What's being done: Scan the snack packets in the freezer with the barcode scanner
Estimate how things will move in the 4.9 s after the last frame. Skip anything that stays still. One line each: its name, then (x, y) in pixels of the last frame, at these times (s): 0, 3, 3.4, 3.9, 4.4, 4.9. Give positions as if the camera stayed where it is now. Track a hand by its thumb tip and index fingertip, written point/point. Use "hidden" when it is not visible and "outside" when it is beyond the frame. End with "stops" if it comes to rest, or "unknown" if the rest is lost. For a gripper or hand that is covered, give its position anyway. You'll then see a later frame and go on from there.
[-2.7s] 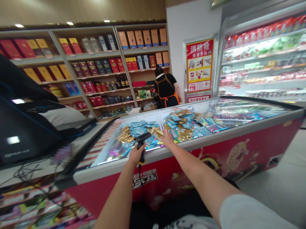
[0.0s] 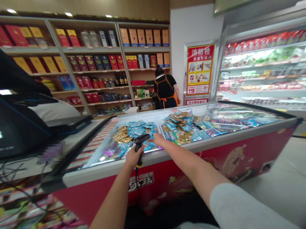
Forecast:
black and yellow barcode scanner: (140, 143) (140, 145) (132, 144) (112, 148) (110, 149) (114, 150)
bunch of gold snack packets: (121, 135) (121, 135) (121, 135) (121, 135) (120, 135) (139, 145)
left hand: (144, 146)/(143, 152) (145, 148)/(143, 152) (136, 147)/(135, 153) (117, 147)/(119, 151) (115, 148)/(117, 154) (119, 151)/(120, 155)

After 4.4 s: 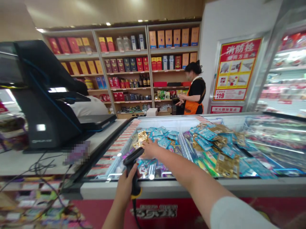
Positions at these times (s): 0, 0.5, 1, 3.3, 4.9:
black and yellow barcode scanner: (131, 163) (136, 165) (138, 167) (143, 164) (201, 169)
bunch of gold snack packets: (142, 141) (158, 156) (156, 160) stops
left hand: (137, 165)/(138, 170) (141, 168)/(141, 171) (142, 173)/(140, 172) (148, 171)/(144, 173) (209, 175)/(202, 180)
right hand: (138, 159)/(139, 149) (152, 159)/(148, 151) (134, 147)/(135, 138) unknown

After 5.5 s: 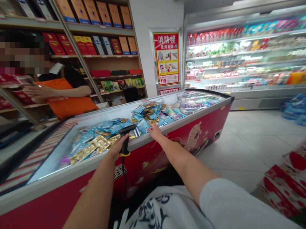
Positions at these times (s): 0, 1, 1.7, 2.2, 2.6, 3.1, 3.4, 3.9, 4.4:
black and yellow barcode scanner: (125, 135) (120, 134) (104, 141) (105, 142) (113, 142) stops
blue snack packet: (143, 126) (152, 122) hidden hidden hidden hidden hidden hidden hidden
gold snack packet: hidden hidden (117, 140) (126, 136) (132, 131) (133, 127) (133, 128) (148, 122) hidden
left hand: (128, 135)/(129, 141) (124, 134)/(126, 136) (109, 141)/(111, 144) (110, 142)/(113, 146) (118, 144)/(117, 149) stops
right hand: (148, 129)/(149, 126) (155, 123)/(154, 121) (119, 139)/(123, 140) (134, 132)/(133, 132) (140, 129)/(140, 128) (141, 130)/(141, 127) (141, 129)/(141, 127) (151, 126)/(154, 123) (151, 124)/(151, 122)

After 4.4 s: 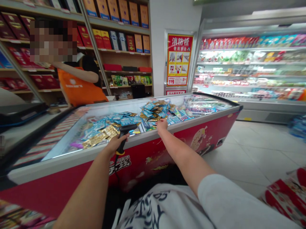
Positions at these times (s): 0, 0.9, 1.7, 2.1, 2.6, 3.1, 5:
black and yellow barcode scanner: (124, 133) (116, 131) (118, 131) (124, 133) (125, 133) (125, 132) (117, 129)
blue snack packet: hidden (132, 121) (135, 127) (145, 123) (143, 125) (146, 124) hidden
left hand: (129, 135)/(127, 139) (121, 132)/(122, 135) (123, 132)/(123, 136) (128, 135)/(127, 140) (128, 136)/(126, 140) (128, 135)/(127, 139) (123, 132)/(122, 136)
right hand: (159, 121)/(159, 119) (128, 129)/(129, 127) (133, 131)/(138, 123) (148, 125)/(149, 122) (147, 126)/(148, 123) (148, 124)/(151, 118) unknown

